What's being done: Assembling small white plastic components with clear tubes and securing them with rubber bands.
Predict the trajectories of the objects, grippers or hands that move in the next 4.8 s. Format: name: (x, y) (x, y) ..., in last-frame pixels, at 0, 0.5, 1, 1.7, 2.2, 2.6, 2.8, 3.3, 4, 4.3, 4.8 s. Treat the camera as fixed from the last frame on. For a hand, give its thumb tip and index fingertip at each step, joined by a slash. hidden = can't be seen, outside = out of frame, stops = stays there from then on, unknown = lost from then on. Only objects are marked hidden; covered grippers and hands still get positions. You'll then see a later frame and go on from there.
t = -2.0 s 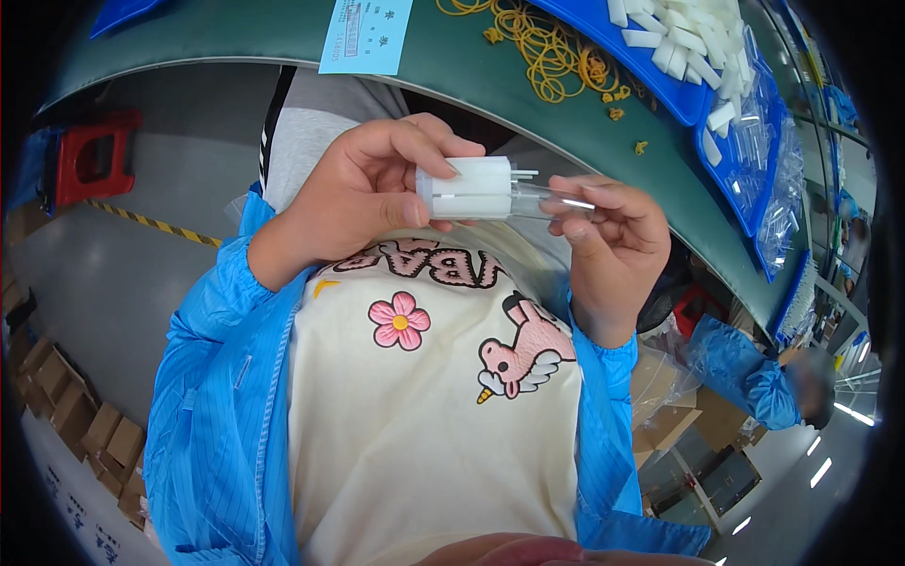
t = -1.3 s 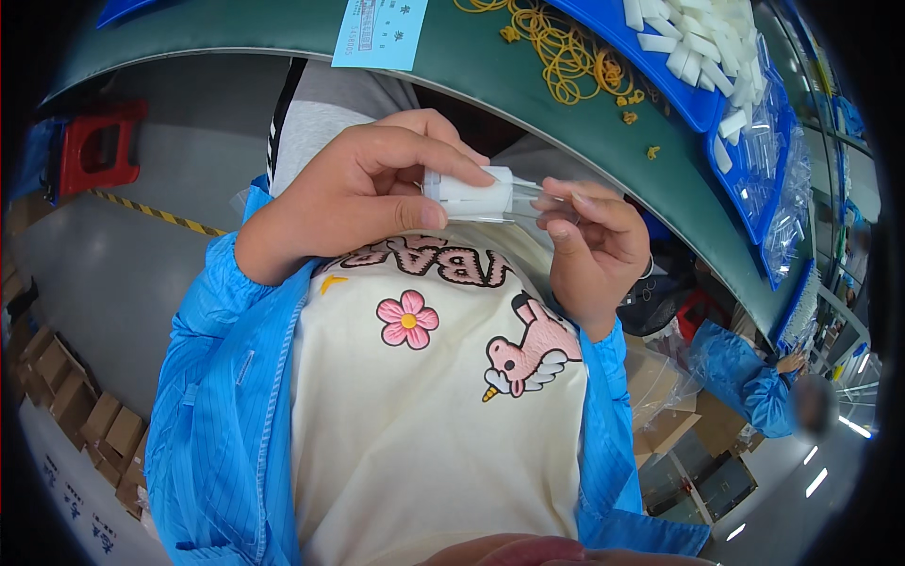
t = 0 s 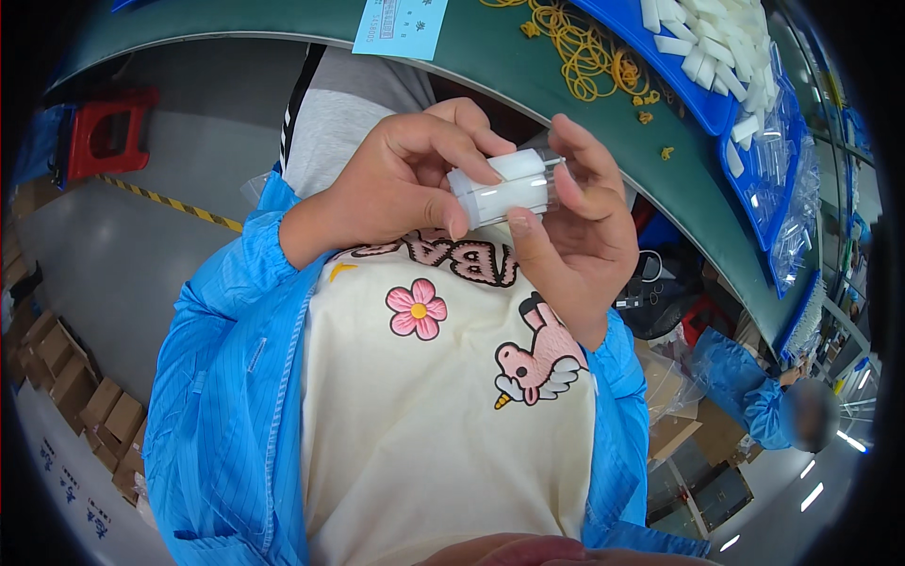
white and clear plastic assembly: (501, 187) (456, 140) (467, 143) (482, 153) (495, 176) (488, 189) (489, 191) (482, 196) (477, 202) (478, 194) (480, 184)
clear plastic tube: hidden hidden hidden hidden (683, 212) (595, 201) (568, 206) (553, 206) (525, 210) (524, 198) (492, 195)
left hand: (451, 245)/(487, 185) (398, 171)/(434, 103) (407, 144)/(447, 109) (442, 163)/(470, 127) (446, 202)/(480, 154) (445, 220)/(476, 176) (444, 219)/(471, 173) (443, 226)/(483, 185) (440, 224)/(484, 195) (448, 235)/(482, 191) (444, 237)/(470, 185)
right hand: (511, 220)/(550, 185) (733, 207)/(747, 189) (745, 210)/(750, 196) (744, 216)/(749, 202) (692, 237)/(717, 207) (604, 224)/(632, 191) (575, 229)/(604, 190) (555, 233)/(594, 202) (531, 238)/(560, 200) (541, 210)/(572, 178) (486, 215)/(528, 177)

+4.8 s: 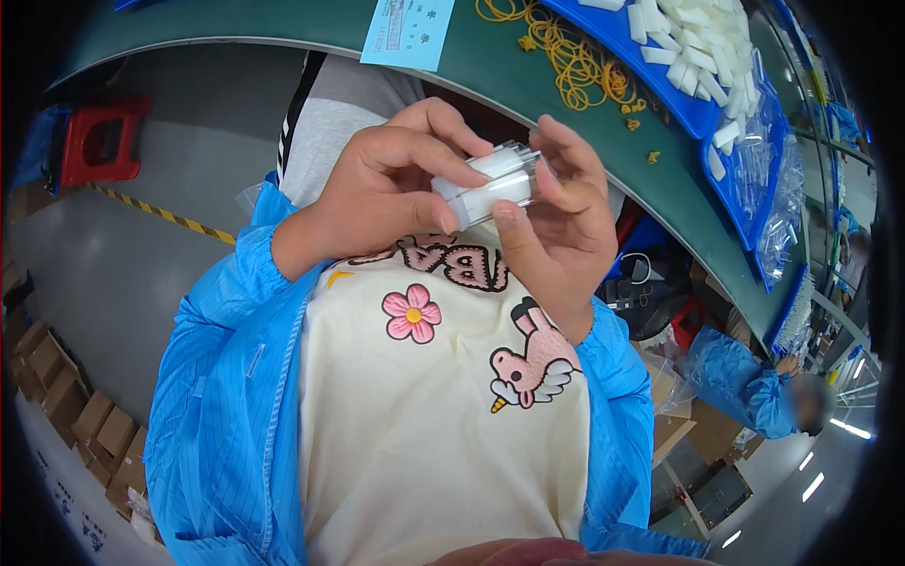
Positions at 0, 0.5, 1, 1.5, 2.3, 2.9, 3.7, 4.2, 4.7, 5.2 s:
white and clear plastic assembly: (486, 184) (357, 118) (357, 125) (448, 127) (396, 115) (384, 36) hidden hidden hidden hidden
yellow rubber band: hidden hidden outside (496, 74) (448, 160) (368, 39) hidden hidden hidden hidden
left hand: (454, 234)/(478, 184) (368, 136)/(397, 66) (364, 153)/(392, 84) (461, 179)/(509, 121) (440, 196)/(466, 113) (380, 84)/outside unknown
right hand: (492, 214)/(532, 177) (540, 40)/(533, 18) (527, 25)/(525, 16) (518, 73)/(519, 72) (551, 232)/(556, 242) (385, 67)/(393, 0) outside outside outside (654, 8)/(676, 6)

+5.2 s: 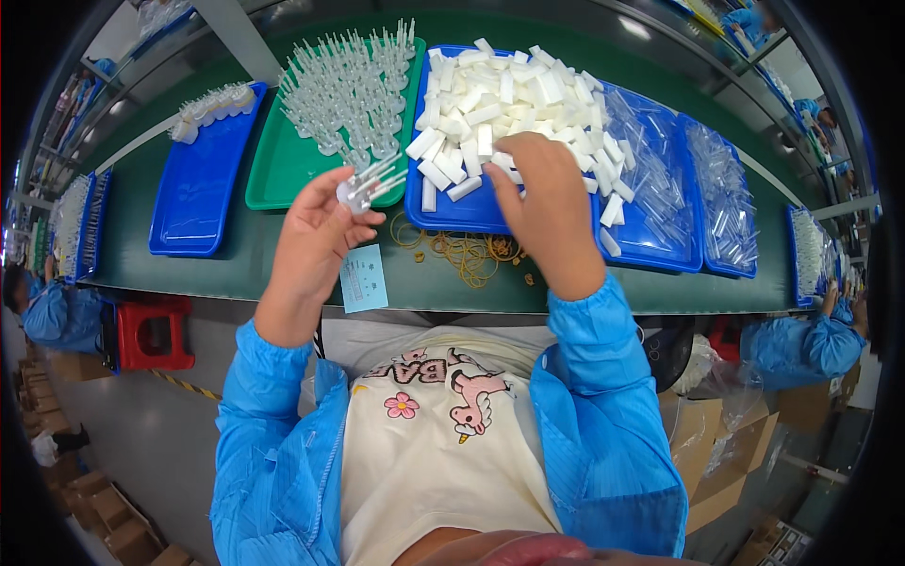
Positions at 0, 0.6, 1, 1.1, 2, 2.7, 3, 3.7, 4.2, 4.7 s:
clear pronged plastic base: (368, 187) (442, 152) (439, 155) (441, 158) (451, 175) (429, 155) (438, 166) (449, 189) (432, 151) (440, 169)
white plastic piece: hidden (531, 149) (513, 160) (511, 162) (464, 174) (432, 162) (443, 178) hidden hidden hidden
white plastic piece: hidden hidden hidden hidden hidden (516, 167) (507, 158) (466, 193) hidden hidden
left hand: (347, 202)/(353, 169) (416, 180)/(424, 141) (416, 184)/(426, 148) (417, 187)/(427, 150) (428, 204)/(444, 163) (410, 176)/(412, 142) (420, 194)/(422, 163) (432, 211)/(446, 181) (415, 176)/(416, 139) (418, 189)/(423, 154)
right hand: (489, 178)/(501, 162) (525, 162)/(518, 152) (522, 164)/(515, 142) (525, 165)/(526, 146) (495, 179)/(494, 172) (521, 179)/(518, 168) (524, 173)/(520, 156) (482, 202)/(474, 180) (547, 205)/(535, 194) (533, 178)/(530, 157)

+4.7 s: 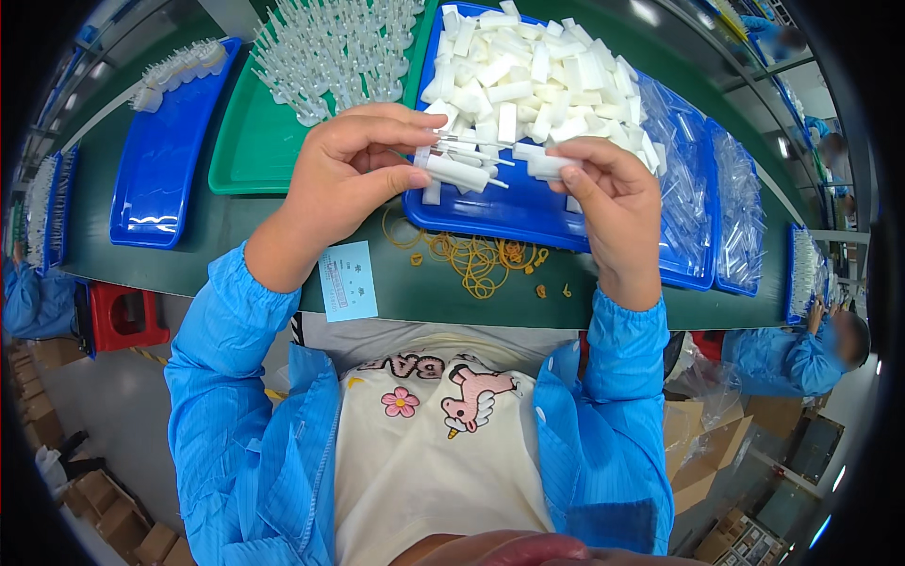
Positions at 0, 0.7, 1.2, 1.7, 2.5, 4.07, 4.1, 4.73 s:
clear pronged plastic base: (457, 161) (460, 170) (461, 181) (442, 128) (455, 155) (489, 141) (475, 139) (456, 155)
white plastic piece: (553, 167) (516, 170) (466, 178) hidden hidden hidden hidden hidden
white plastic piece: hidden hidden hidden (473, 197) (533, 155) hidden hidden hidden
left hand: (422, 179)/(433, 137) (429, 192)/(442, 160) (438, 204)/(455, 169) (406, 143)/(411, 108) (422, 174)/(433, 137) (450, 160)/(453, 113) (443, 159)/(444, 112) (423, 173)/(431, 130)
right hand: (563, 178)/(562, 152) (536, 173)/(544, 157) (495, 179)/(495, 166) (500, 200)/(494, 186) (553, 169)/(553, 146) (600, 152)/(597, 133) (585, 146)/(583, 127) (547, 170)/(547, 140)

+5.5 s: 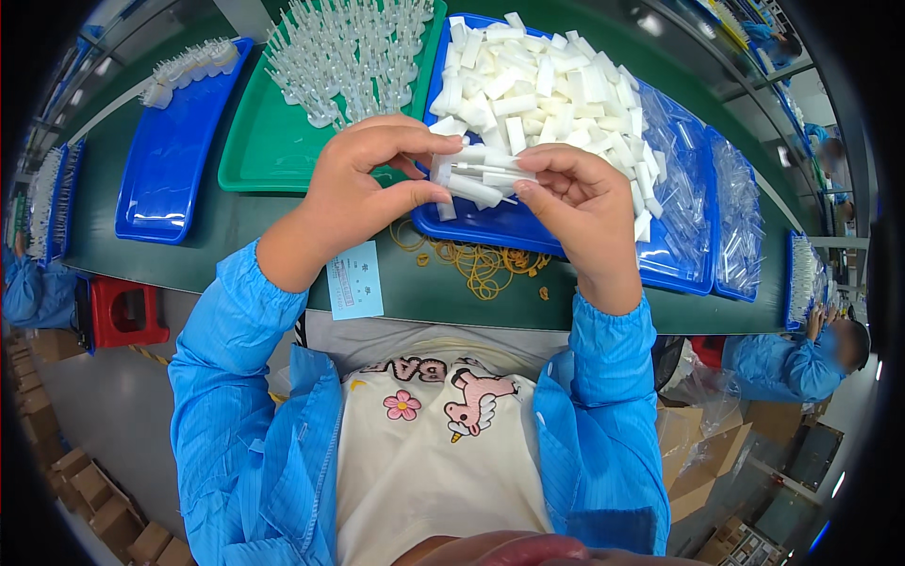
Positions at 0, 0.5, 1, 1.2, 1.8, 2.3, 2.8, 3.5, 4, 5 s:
clear pronged plastic base: (472, 174) (440, 138) (406, 150) (435, 212) (478, 348) (465, 357) (452, 366) (460, 372) (462, 368) (438, 334)
clear plastic tube: hidden hidden hidden hidden (544, 330) (524, 334) (501, 348) (499, 351) (477, 371) hidden
left hand: (441, 193)/(459, 147) (411, 159)/(423, 113) (372, 162)/(379, 122) (393, 233)/(397, 185) (457, 385)/(459, 344) (451, 397)/(466, 347) (434, 398)/(457, 363) (454, 413)/(456, 374) (443, 422)/(441, 378) (403, 358)/(406, 311)
right hand: (522, 189)/(523, 160) (548, 176)/(551, 155) (692, 240)/(700, 227) (717, 249)/(724, 236) (573, 334)/(575, 308) (545, 343)/(551, 318) (529, 349)/(526, 326) (497, 360)/(521, 329) (464, 383)/(489, 355) (684, 250)/(689, 237)

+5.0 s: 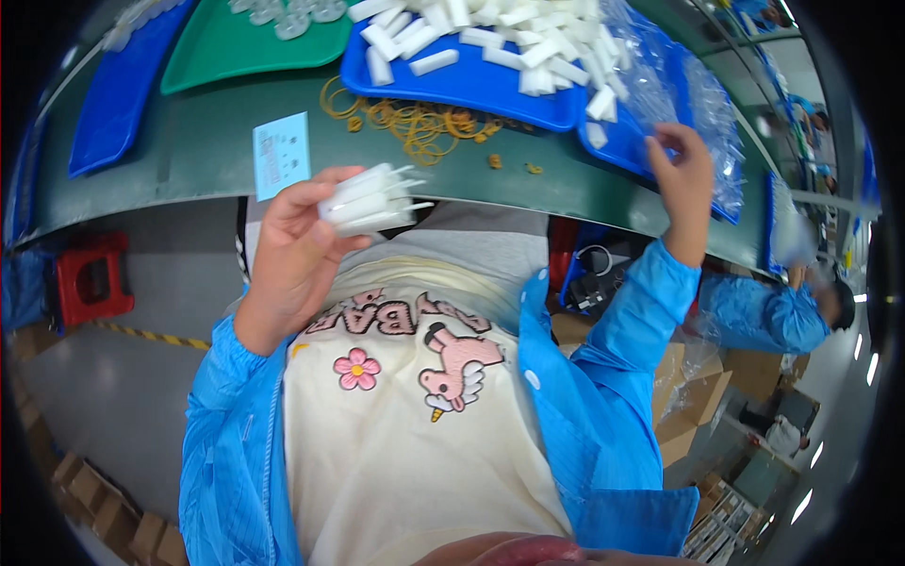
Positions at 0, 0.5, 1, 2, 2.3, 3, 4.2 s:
clear pronged plastic base: (368, 201) (396, 230) (393, 230) (380, 244) (382, 248) (392, 249) (388, 207)
clear plastic tube: hidden (502, 203) (468, 222) (440, 233) (435, 241) (425, 239) hidden
left hand: (326, 226)/(333, 179) (376, 279)/(371, 223) (383, 281)/(374, 233) (373, 296)/(385, 243) (369, 292)/(380, 245) (382, 309)/(381, 255) (351, 232)/(353, 195)
right hand: (654, 145)/(659, 132) (523, 213)/(528, 188) (480, 248)/(495, 213) (456, 251)/(471, 226) (454, 260)/(461, 233) (425, 254)/(444, 211) (645, 165)/(651, 139)

